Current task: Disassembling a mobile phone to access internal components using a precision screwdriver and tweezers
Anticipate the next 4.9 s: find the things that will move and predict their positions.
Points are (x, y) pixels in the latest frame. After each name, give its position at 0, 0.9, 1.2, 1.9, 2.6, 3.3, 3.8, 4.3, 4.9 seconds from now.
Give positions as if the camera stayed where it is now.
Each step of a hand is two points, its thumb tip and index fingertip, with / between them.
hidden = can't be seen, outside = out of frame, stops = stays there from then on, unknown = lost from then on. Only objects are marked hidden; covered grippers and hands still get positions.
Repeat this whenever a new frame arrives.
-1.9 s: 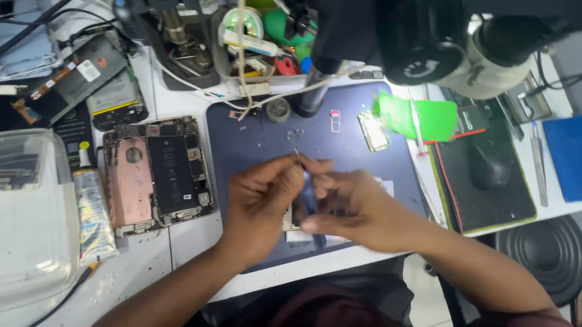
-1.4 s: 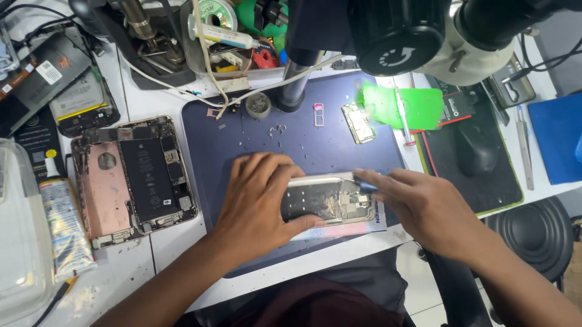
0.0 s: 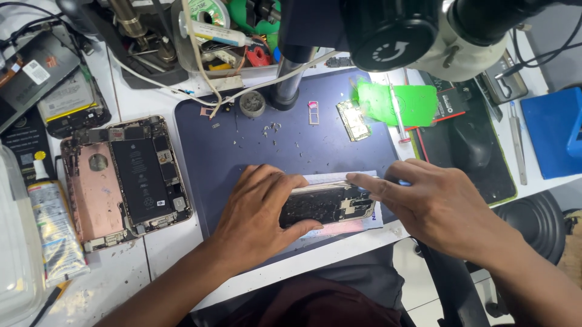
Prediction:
blue-handled precision tool: (393, 183) (395, 186) (398, 194) (389, 199) (416, 197) stops
right hand: (382, 194)/(351, 174) (387, 202)/(352, 179) (388, 206)/(358, 181) (375, 206)/(346, 184) (414, 206)/(394, 178) (410, 206)/(390, 177) (403, 206)/(386, 179) (414, 208)/(393, 182) (418, 205)/(387, 181)

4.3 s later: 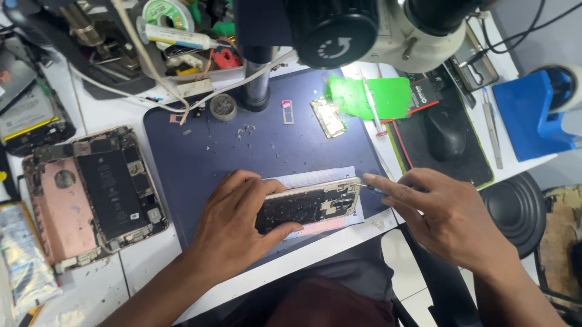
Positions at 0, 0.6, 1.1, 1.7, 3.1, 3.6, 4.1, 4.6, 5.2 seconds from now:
opened white-gold phone frame: (306, 204) (306, 205) (306, 204) (303, 202) (299, 202) (299, 201) (296, 197) (296, 196) (301, 202)
blue-handled precision tool: (389, 193) (389, 192) (389, 192) (392, 197) (375, 192) (375, 191) (372, 191) (371, 191) (355, 184)
left hand: (299, 228)/(280, 190) (300, 229)/(281, 191) (299, 229)/(280, 187) (294, 228)/(276, 189) (292, 226)/(273, 187) (292, 225)/(272, 186) (291, 222)/(269, 182) (291, 220)/(269, 181) (306, 239)/(283, 179)
right hand: (391, 201)/(368, 176) (395, 197)/(361, 176) (394, 199)/(363, 175) (383, 203)/(372, 178) (369, 196)/(360, 168) (369, 195)/(360, 167) (364, 198)/(355, 169) (367, 199)/(355, 171) (356, 194)/(347, 167)

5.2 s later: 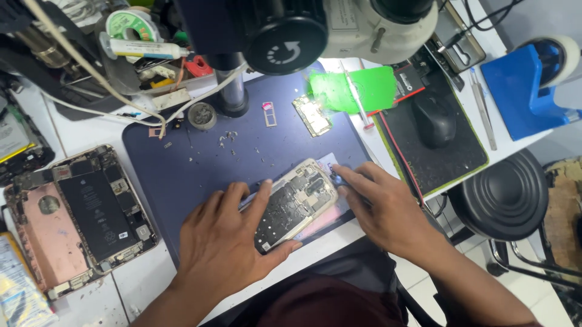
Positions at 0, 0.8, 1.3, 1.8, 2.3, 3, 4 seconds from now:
blue-handled precision tool: (342, 182) (344, 183) (345, 184) (343, 184) (347, 183) (345, 198) (344, 199)
right hand: (343, 192)/(333, 165) (346, 191)/(335, 168) (349, 189)/(335, 167) (346, 192)/(334, 168) (351, 189)/(337, 167) (348, 207)/(335, 180) (346, 208)/(334, 180)

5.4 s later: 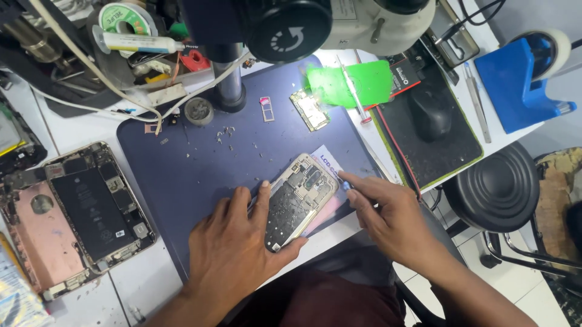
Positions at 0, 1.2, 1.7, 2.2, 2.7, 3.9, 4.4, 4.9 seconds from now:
blue-handled precision tool: (349, 188) (333, 181) (337, 181) (325, 173) (355, 197) (353, 200) (380, 200) (386, 202)
left hand: (303, 239)/(264, 182) (303, 239)/(263, 182) (303, 239)/(263, 184) (303, 240)/(263, 184) (303, 239)/(263, 184) (303, 235)/(264, 182) (335, 224)/(319, 175) (330, 211)/(321, 172)
right hand: (351, 193)/(339, 174) (335, 185)/(320, 168) (339, 186)/(325, 170) (328, 179)/(312, 160) (355, 205)/(342, 181) (354, 206)/(339, 183) (379, 207)/(362, 189) (382, 209)/(362, 192)

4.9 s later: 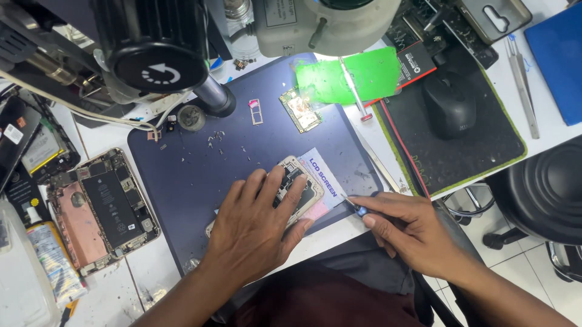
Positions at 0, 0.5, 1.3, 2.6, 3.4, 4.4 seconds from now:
opened white-gold phone frame: (271, 202) (274, 204) (267, 205) (264, 220) (281, 263) (248, 220)
blue-handled precision tool: (366, 213) (367, 220) (395, 156) (368, 158) stops
left hand: (311, 218)/(302, 177) (306, 234)/(296, 196) (310, 217)/(280, 177) (255, 232)/(252, 205) (271, 270)/(265, 254) (237, 233)/(226, 217)
right hand: (366, 219)/(348, 199) (366, 230)/(353, 225) (392, 162)/(390, 137) (279, 231)/(273, 200) (290, 272)/(286, 237) (372, 196)/(367, 163)

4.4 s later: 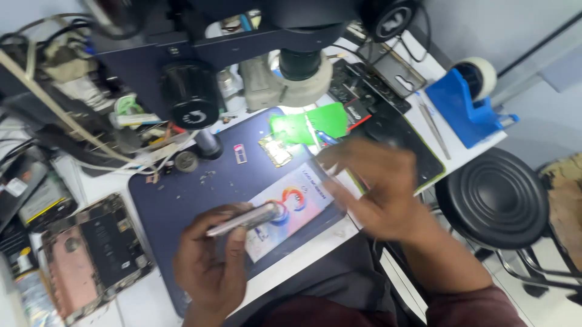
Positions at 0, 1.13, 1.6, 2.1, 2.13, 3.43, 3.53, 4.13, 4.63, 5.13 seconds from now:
opened white-gold phone frame: (244, 220) (270, 239) (270, 235) (265, 232) (265, 232) (248, 217) (243, 213) (250, 203) (256, 227) (260, 233)
long metal tweezers: (433, 126) hidden (368, 252) (359, 259) (359, 259) (344, 216) (348, 198) (331, 176) (357, 262) (363, 276)
left hand: (237, 230)/(227, 219) (263, 248)/(258, 236) (264, 244)/(256, 233) (266, 238)/(256, 230) (266, 238)/(256, 230) (247, 226)/(239, 211) (240, 220)/(230, 202) (245, 208)/(235, 192) (258, 231)/(248, 223) (262, 236)/(254, 227)

